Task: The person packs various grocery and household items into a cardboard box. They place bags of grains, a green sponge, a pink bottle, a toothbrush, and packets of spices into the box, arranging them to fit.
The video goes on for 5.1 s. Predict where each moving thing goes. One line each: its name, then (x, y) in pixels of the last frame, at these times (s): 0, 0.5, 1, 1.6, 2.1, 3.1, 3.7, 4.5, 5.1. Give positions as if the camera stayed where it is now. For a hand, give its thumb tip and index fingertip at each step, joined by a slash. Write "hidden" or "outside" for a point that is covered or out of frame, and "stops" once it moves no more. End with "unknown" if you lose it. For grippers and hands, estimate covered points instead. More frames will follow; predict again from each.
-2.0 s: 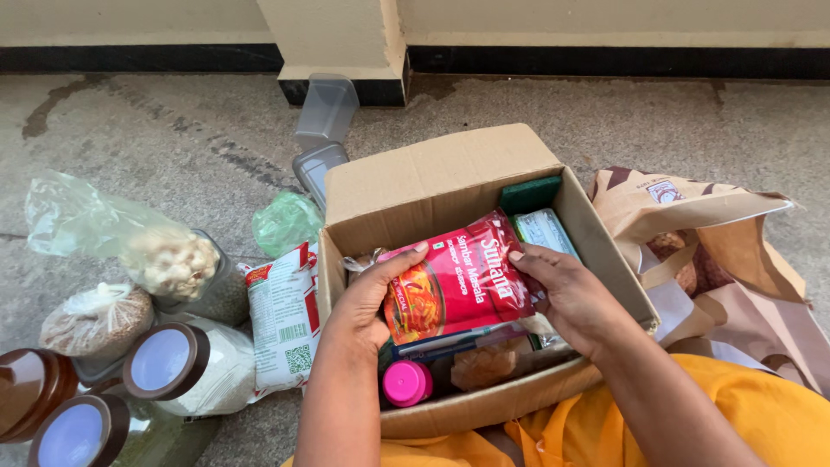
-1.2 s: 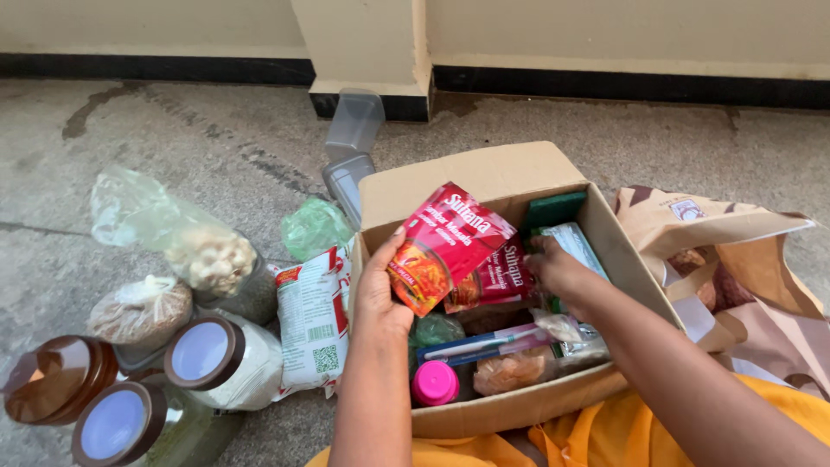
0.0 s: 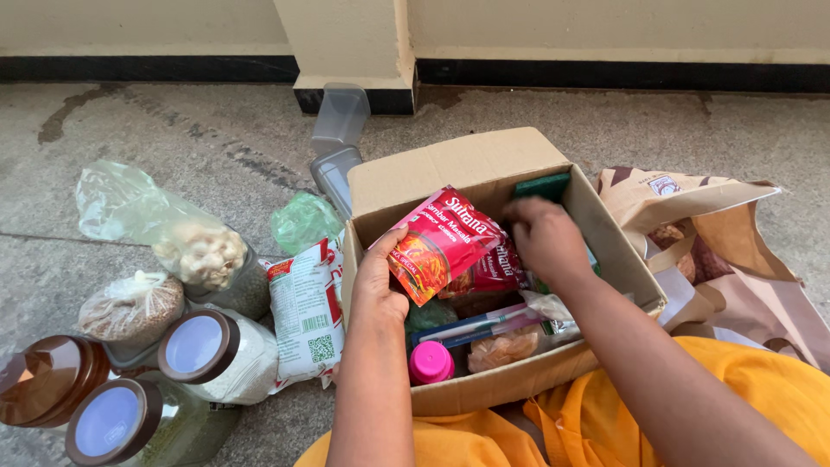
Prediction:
red Suhana masala packet: (438, 243) (440, 264) (456, 259) (456, 256) (454, 258) (466, 209) stops
clear pouches of white cotton wicks: (550, 311) hidden hidden hidden hidden (560, 271) (551, 224) (525, 244) (522, 243)
left hand: (400, 228)/(403, 227) (422, 232)/(426, 232) (421, 228)/(429, 240) (421, 229)/(432, 244) (421, 227)/(430, 243) (429, 224)/(451, 233) (464, 240)/(469, 240) (492, 265)/(499, 274) (486, 259)/(494, 268)
right hand: (517, 230)/(507, 209) (459, 300)/(444, 226) (475, 286)/(457, 214) (475, 289)/(478, 280) (480, 292)/(455, 244) (565, 252)/(561, 250) (609, 203)/(603, 185) (586, 201)/(580, 184) (585, 201)/(581, 183)

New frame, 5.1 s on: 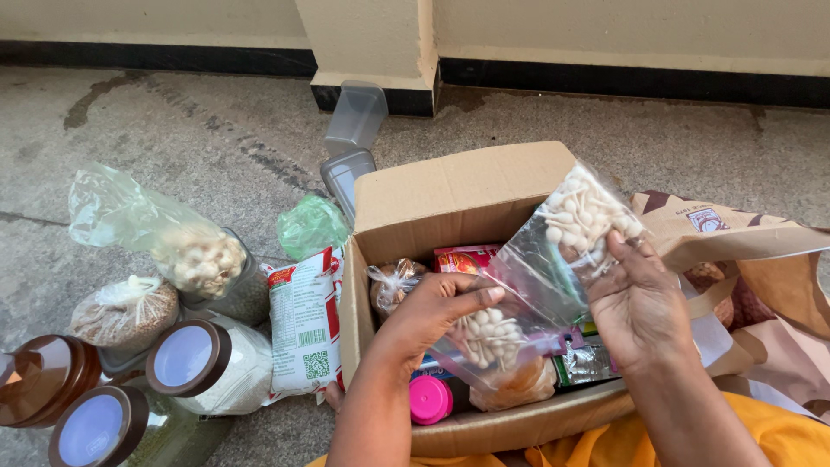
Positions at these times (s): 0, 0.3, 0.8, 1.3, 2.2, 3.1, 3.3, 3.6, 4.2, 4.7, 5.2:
clear pouches of white cotton wicks: (539, 275) (526, 268) (465, 293) (489, 302) (494, 266) (483, 281) (476, 270) (467, 286) (445, 267) (419, 251) (421, 252)
toothbrush in blue and pink pack: (493, 355) (493, 355) (493, 355) (493, 355) (493, 355) (493, 355) (493, 355) (493, 355) (493, 355) (469, 359) (529, 309)
left hand: (497, 293)/(506, 300) (472, 270)/(485, 282) (424, 250)/(445, 244) (448, 263)/(466, 256) (452, 264)/(445, 261) (445, 290)/(435, 272) (434, 292)/(417, 264) (432, 297)/(411, 233) (428, 265)/(424, 252) (404, 250)/(399, 232) (405, 249)/(400, 235)
right hand: (616, 234)/(611, 212) (606, 249)/(617, 242) (530, 359)/(476, 336) (526, 275)/(543, 232) (551, 270)/(552, 250) (528, 301)/(532, 275) (528, 290)/(537, 237) (517, 293)/(506, 255) (515, 313)/(507, 304) (525, 367)/(512, 371) (584, 307)/(567, 287)

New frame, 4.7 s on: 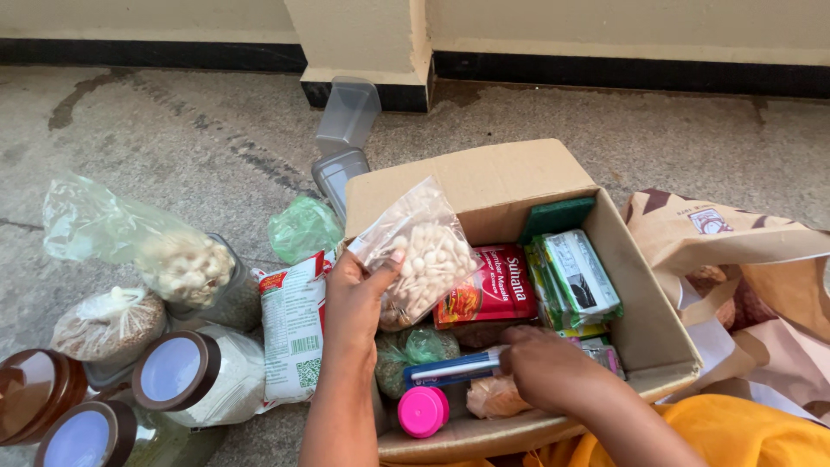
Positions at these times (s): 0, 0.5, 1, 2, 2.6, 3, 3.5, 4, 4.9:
clear pouches of white cotton wicks: (415, 257) (417, 257) (440, 276) (438, 279) (438, 280) (439, 278) (436, 277) (452, 293) (498, 276)
toothbrush in blue and pink pack: (469, 366) (527, 317) (535, 321) (555, 308) (564, 302) (561, 296) (561, 306) (583, 310) (583, 310)
left hand: (400, 257)/(394, 237) (400, 256)/(395, 240) (424, 272)/(421, 259) (424, 276)/(420, 262) (424, 275)/(421, 264) (423, 275)/(421, 263) (419, 273)/(417, 259) (428, 269)/(424, 245) (445, 281)/(440, 278)
right hand: (527, 372)/(513, 376) (588, 313)/(569, 291) (570, 309)/(544, 303) (583, 290)/(590, 278) (594, 279)/(601, 270) (603, 268)/(594, 248) (596, 265)/(613, 239) (485, 322)/(478, 299) (518, 300)/(513, 296)

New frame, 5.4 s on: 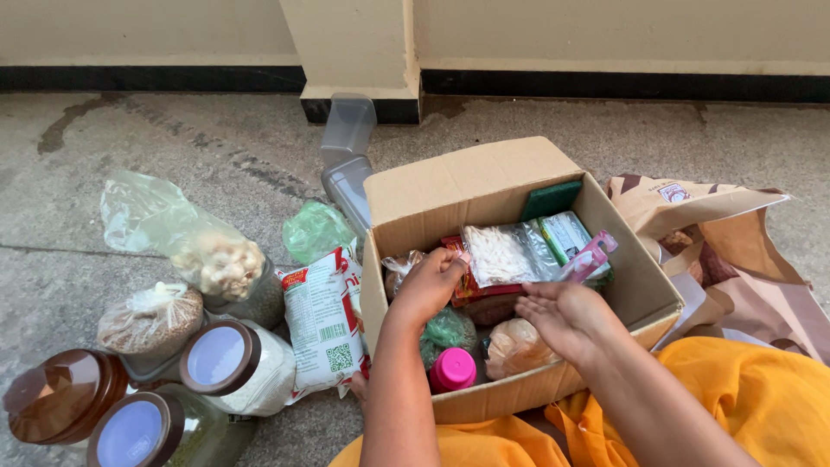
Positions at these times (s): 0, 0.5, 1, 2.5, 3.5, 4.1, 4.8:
beige printed shopping bag: (713, 266) (713, 266) (713, 266) (679, 270) (708, 261) (722, 253) (724, 263)
pink plastic bag of groceries: hidden hidden hidden (713, 263) hidden hidden (759, 271)
left hand: (465, 258)/(459, 259) (457, 256)/(452, 259) (458, 256)/(452, 259) (753, 329)/(750, 305) (724, 253)/(714, 217) (728, 262)/(724, 227) (712, 272)/(698, 255)
right hand: (537, 283)/(522, 284) (477, 281)/(490, 228) (571, 247)/(587, 208) (755, 265)/(744, 243) (789, 217)/(786, 207) (804, 201)/(795, 203) (827, 217)/(809, 215)

